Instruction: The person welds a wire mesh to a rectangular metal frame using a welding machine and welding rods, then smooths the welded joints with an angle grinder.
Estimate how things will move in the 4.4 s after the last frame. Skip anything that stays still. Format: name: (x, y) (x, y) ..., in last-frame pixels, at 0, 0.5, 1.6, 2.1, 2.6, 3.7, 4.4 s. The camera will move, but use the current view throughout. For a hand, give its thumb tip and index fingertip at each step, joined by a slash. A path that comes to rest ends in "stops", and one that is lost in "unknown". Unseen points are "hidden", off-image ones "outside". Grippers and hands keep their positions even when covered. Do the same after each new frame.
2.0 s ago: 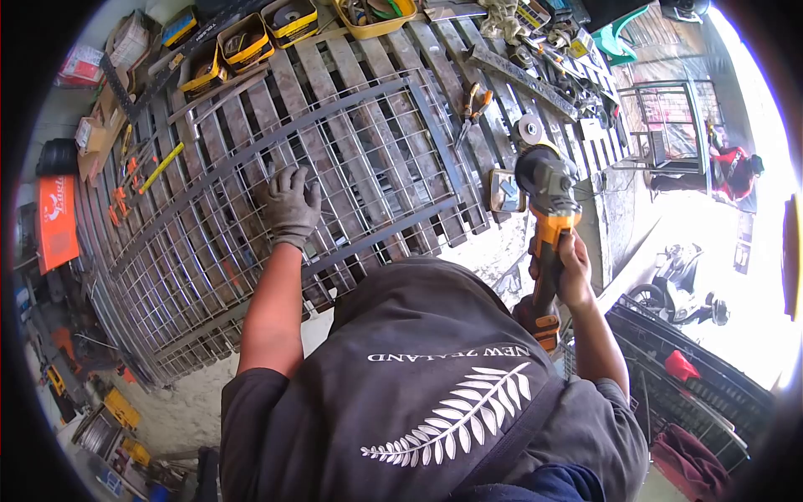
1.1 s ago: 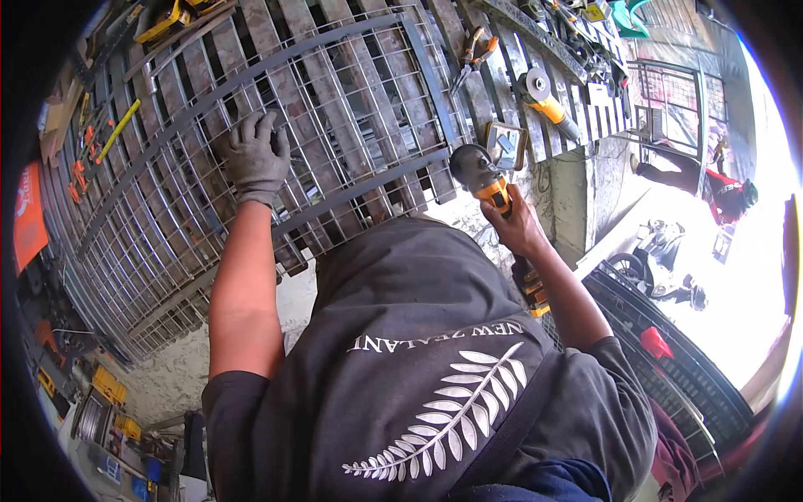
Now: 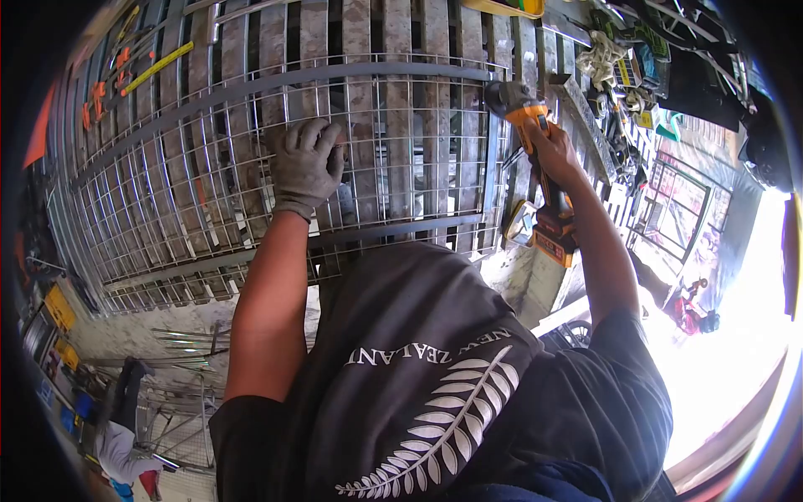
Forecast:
yellow and black cordless angle grinder: (537, 148) (524, 218) (483, 282) (380, 301) (201, 327) (124, 322) (83, 270)
left hand: (337, 148)/(337, 127) (340, 149)/(340, 128) (288, 353)/(282, 345) (272, 385)/(262, 379) (216, 395)/(205, 390) (114, 370)/(105, 368) (63, 268)/(77, 268)
right hand: (525, 120)/(533, 138) (515, 202)/(518, 212) (475, 265)/(494, 257) (353, 298)/(381, 279) (173, 326)/(193, 310) (109, 321)/(117, 302) (79, 273)/(82, 252)

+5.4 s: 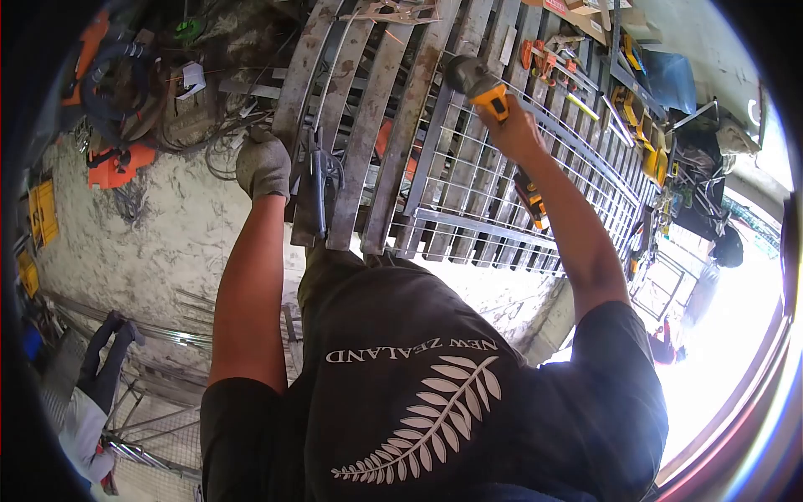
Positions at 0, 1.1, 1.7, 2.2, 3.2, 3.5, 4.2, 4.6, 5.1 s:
yellow and black cordless angle grinder: (503, 123) (472, 231) (519, 111) (516, 131) (514, 52) outside stops
left hand: (256, 124)/(262, 143) (258, 126)/(259, 144) (260, 124)/(260, 140) (258, 124)/(261, 139) (258, 125)/(258, 139) (255, 127)/(253, 140) (270, 120)/(270, 130) (268, 115)/(264, 120) (330, 263)/(324, 256)
right hand: (478, 110)/(500, 102) (453, 241)/(471, 215) (499, 96)/(522, 95) (499, 105)/(517, 115) (500, 59)/(508, 54) outside (299, 226)/(325, 218) (306, 243)/(332, 230) (412, 366)/(414, 363)

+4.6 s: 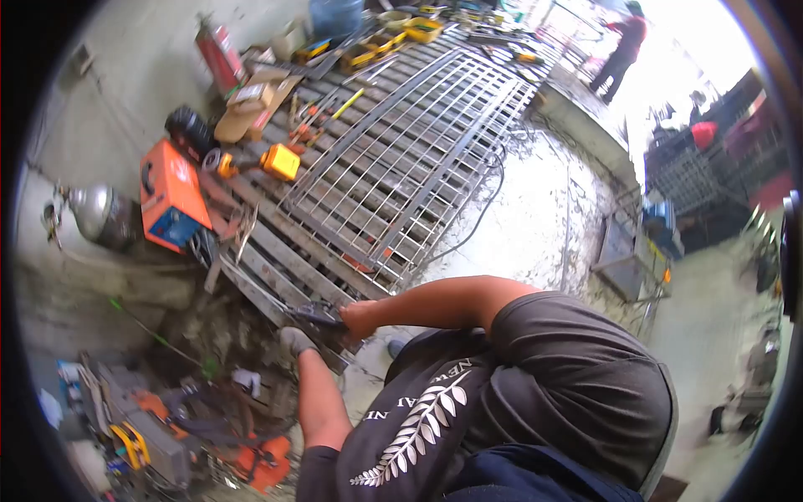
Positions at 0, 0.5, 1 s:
left hand: (282, 332)/(286, 336) (392, 340)/(388, 342) (489, 231)/(481, 237)
right hand: (346, 343)/(354, 324) (549, 314)/(548, 311) (587, 311)/(589, 315)

